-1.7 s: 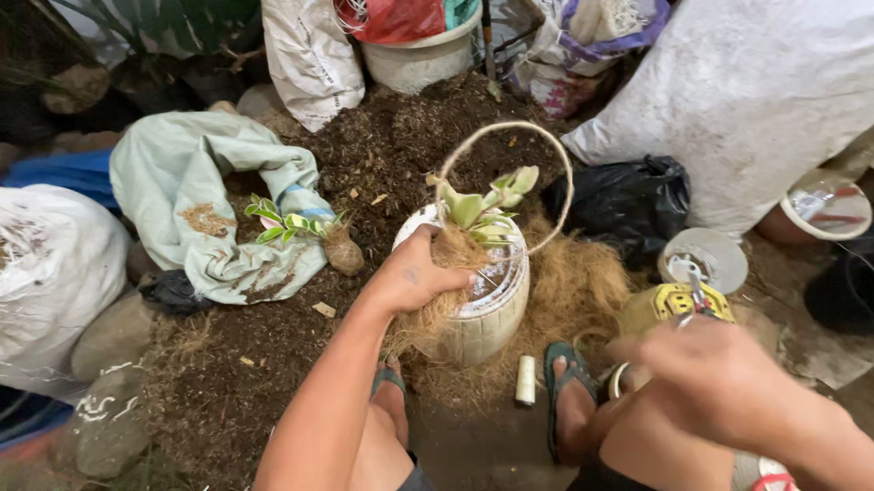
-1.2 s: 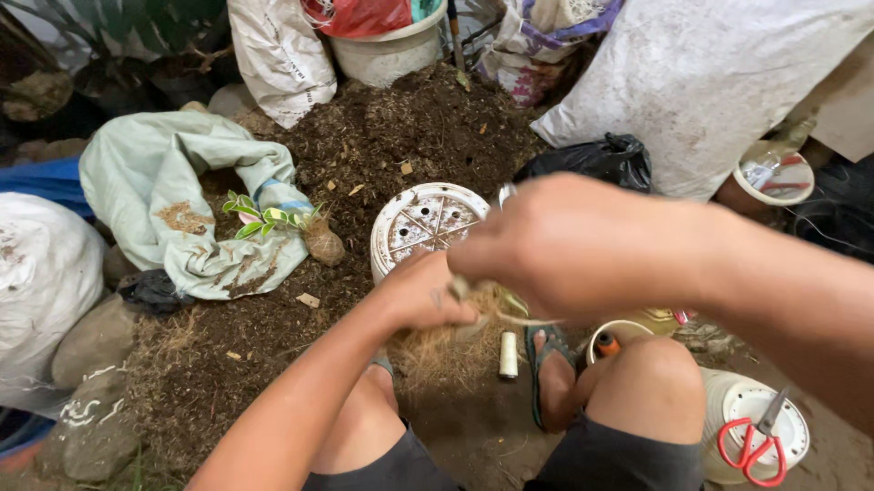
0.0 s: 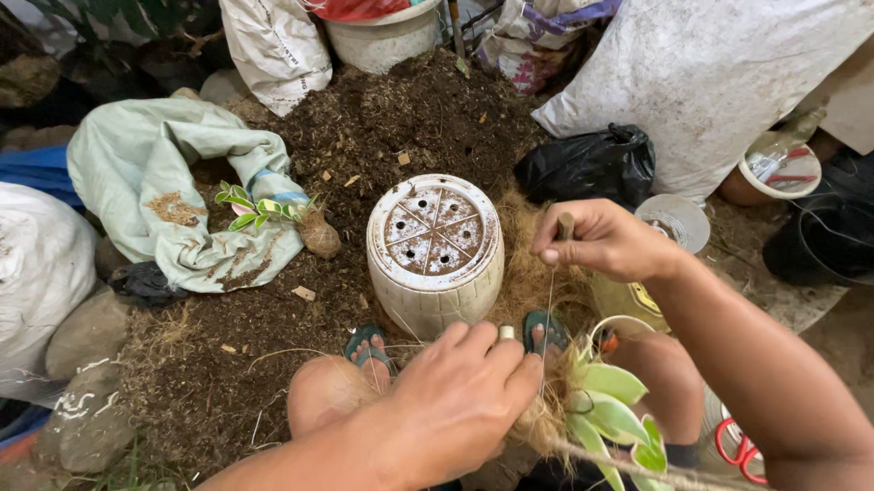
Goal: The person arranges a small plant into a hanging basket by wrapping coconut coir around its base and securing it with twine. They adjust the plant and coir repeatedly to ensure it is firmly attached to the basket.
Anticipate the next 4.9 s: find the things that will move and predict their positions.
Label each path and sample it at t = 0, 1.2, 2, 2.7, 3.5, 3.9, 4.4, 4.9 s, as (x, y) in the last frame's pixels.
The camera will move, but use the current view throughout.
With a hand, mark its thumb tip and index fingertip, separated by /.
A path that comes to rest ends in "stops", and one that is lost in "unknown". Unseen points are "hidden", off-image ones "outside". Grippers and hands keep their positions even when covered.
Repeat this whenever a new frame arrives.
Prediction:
coir-wrapped variegated plant with twine hoop: (567, 409) (524, 351) (462, 225) (500, 295) (457, 221) (463, 263) (513, 281) (451, 222)
thin brown thread spool: (565, 225) (465, 317) (526, 259) (480, 234) (533, 266) (465, 298) (492, 199) (498, 345)
left hand: (501, 412)/(530, 363) (488, 391)/(497, 333) (466, 266)/(432, 215) (469, 338)/(471, 295) (449, 267)/(421, 209) (463, 312)/(464, 253) (465, 331)/(478, 258) (440, 273)/(427, 219)
right hand: (548, 254)/(545, 252) (515, 335)/(485, 319) (510, 262)/(514, 268) (498, 257)/(490, 245) (503, 284)/(514, 289) (508, 303)/(497, 281) (483, 233)/(481, 230) (500, 352)/(499, 334)

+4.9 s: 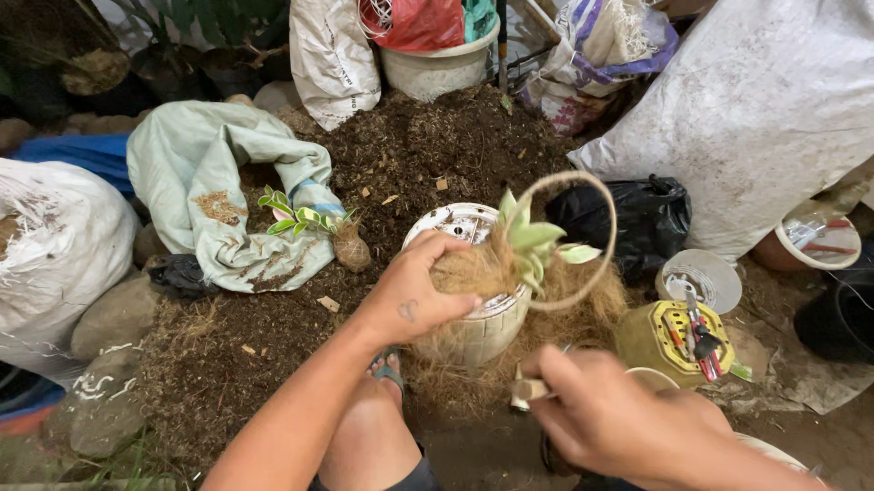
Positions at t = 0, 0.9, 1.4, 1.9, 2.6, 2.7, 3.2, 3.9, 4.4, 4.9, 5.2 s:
coir-wrapped variegated plant with twine hoop: (498, 259) (510, 264) (557, 347) (581, 396) (517, 284) (495, 316) (517, 315) (551, 214) (510, 221) (523, 234) (533, 250)
thin brown thread spool: (533, 389) (546, 340) (525, 259) (558, 221) (518, 381) (518, 351) (547, 301) (580, 245) (561, 278) (594, 264) (616, 249)
left hand: (483, 308)/(474, 253) (493, 303)/(479, 242) (514, 376)/(508, 322) (522, 410)/(532, 345) (498, 315)/(475, 271) (509, 345)/(500, 303) (436, 301)/(481, 266) (507, 231)/(505, 232) (534, 287)/(507, 218) (537, 297)/(526, 226) (544, 310)/(548, 247)
right hand: (533, 396)/(535, 378) (503, 352)/(514, 350) (539, 293)/(537, 278) (540, 247)/(555, 235) (529, 388)/(525, 366) (538, 362)/(531, 338) (508, 286)/(499, 284) (567, 256)/(546, 235) (538, 273)/(538, 253) (574, 261)/(573, 236) (580, 246)/(573, 229)

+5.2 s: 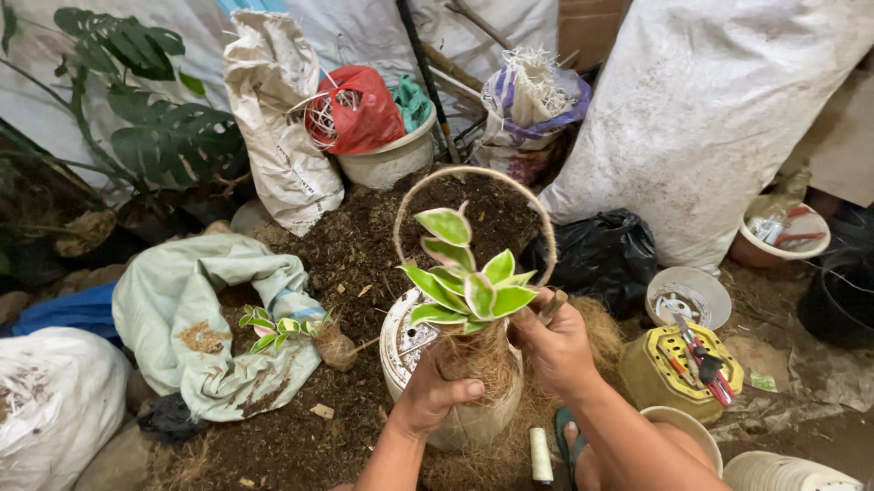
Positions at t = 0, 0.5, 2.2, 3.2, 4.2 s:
coir-wrapped variegated plant with twine hoop: (472, 325) (485, 333) (420, 282) (415, 311) (393, 309)
thin brown thread spool: (552, 306) hidden hidden hidden (503, 315)
left hand: (482, 386)/(487, 318) (492, 405)/(481, 322) (457, 310)/(446, 287) (452, 318)/(438, 300) (413, 327)/(415, 305)
right hand: (518, 310)/(509, 294) (523, 317)/(516, 298) (445, 351)/(439, 338) (475, 339)/(468, 306) (490, 333)/(498, 339)

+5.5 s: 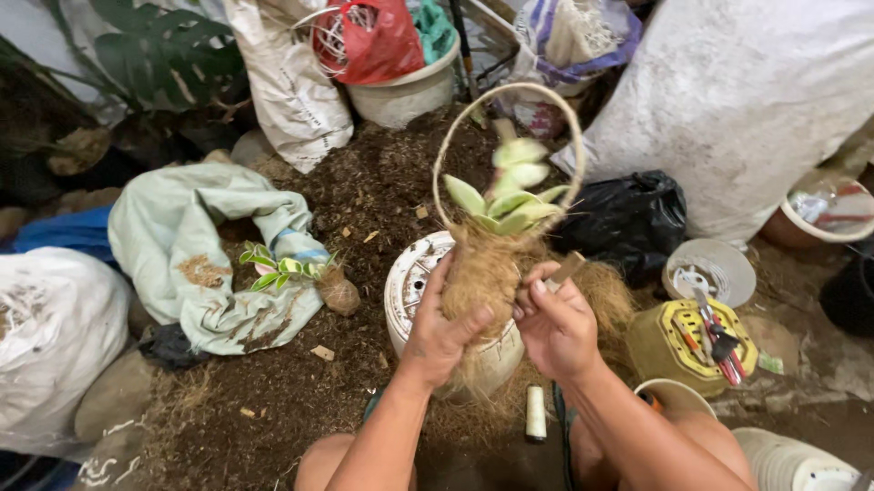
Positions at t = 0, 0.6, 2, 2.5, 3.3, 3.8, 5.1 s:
coir-wrapped variegated plant with twine hoop: (489, 248) (509, 289) (447, 267) (499, 270) (526, 279) (515, 303) (537, 292)
thin brown thread spool: (564, 270) (546, 335) (551, 262) (513, 322) (488, 304) (490, 301) hidden
left hand: (493, 311)/(457, 252) (502, 363)/(465, 272) (425, 325)/(456, 272) (471, 307)/(440, 256) (497, 326)/(479, 275) (509, 346)/(473, 280) (503, 353)/(449, 263)
right hand: (541, 283)/(535, 279) (541, 360)/(544, 354) (533, 282)/(541, 283) (509, 335)/(508, 320) (516, 314)/(501, 295) (521, 312)/(506, 281) (498, 329)/(490, 307)

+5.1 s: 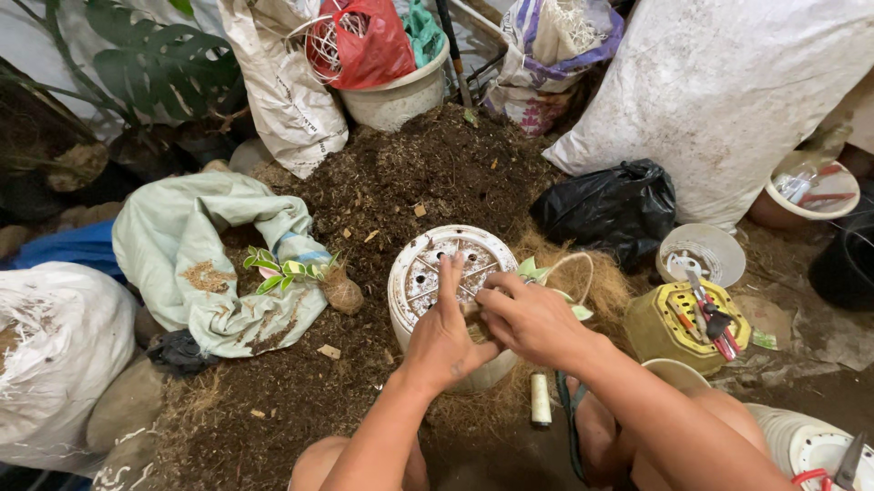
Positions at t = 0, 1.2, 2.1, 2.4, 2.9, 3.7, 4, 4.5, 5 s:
coir-wrapped variegated plant with twine hoop: (526, 284) (506, 321) (511, 332) (504, 334) (547, 317) (541, 437) (537, 375) (467, 261) (482, 269)
thin brown thread spool: hidden (487, 305) (520, 260) (490, 308) (490, 318) (567, 286) (586, 274) (580, 299) (546, 318)
left hand: (497, 346)/(440, 260) (512, 359)/(463, 263) (516, 364)/(460, 263) (515, 366)/(467, 264) (522, 370)/(462, 263) (477, 421)/(509, 346) (468, 363)/(503, 305) (479, 321)/(446, 259) (501, 320)/(447, 272)
right hand: (490, 322)/(481, 301) (497, 318)/(489, 279) (517, 275)/(508, 267) (498, 304)/(494, 297) (485, 328)/(478, 300) (577, 298)/(544, 292) (564, 285)/(553, 279) (549, 300)/(551, 302) (518, 321)/(521, 330)

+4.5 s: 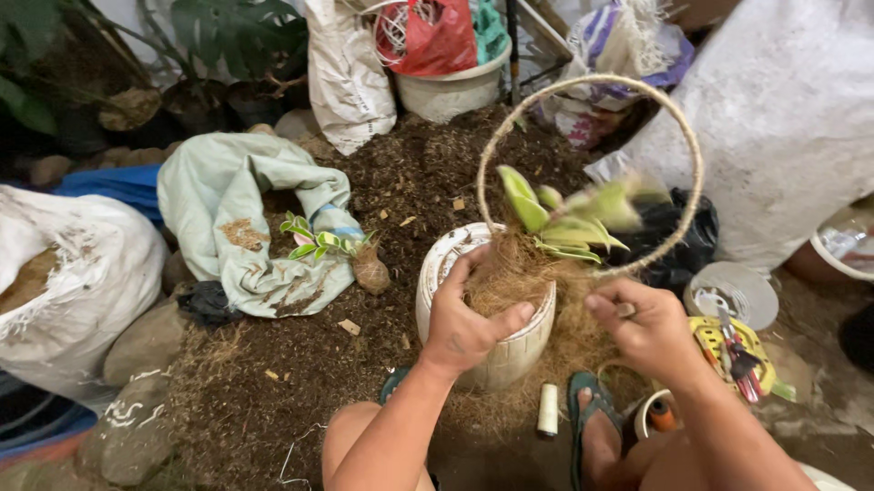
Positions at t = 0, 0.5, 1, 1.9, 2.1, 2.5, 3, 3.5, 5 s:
coir-wrapped variegated plant with twine hoop: (522, 252) (531, 264) (505, 261) (501, 252) (484, 242) (476, 232) (539, 259) (509, 273) (528, 305)
thin brown thread spool: (621, 311) (584, 323) (562, 316) (545, 315) (550, 334) (577, 305) (574, 300) (578, 301) (630, 304)
left hand: (527, 311)/(499, 248) (543, 316)/(495, 262) (533, 302)/(504, 262) (525, 287)/(497, 263) (508, 278)/(480, 260) (509, 270)/(481, 244) (521, 314)/(500, 266) (551, 319)/(507, 270) (523, 345)/(526, 291)
right hand: (589, 307)/(590, 309) (555, 322)/(556, 331) (552, 322)/(538, 317) (535, 315)/(531, 314) (537, 336)/(527, 337) (552, 304)/(548, 287) (540, 325)/(530, 278) (554, 323)/(542, 278) (588, 313)/(595, 289)

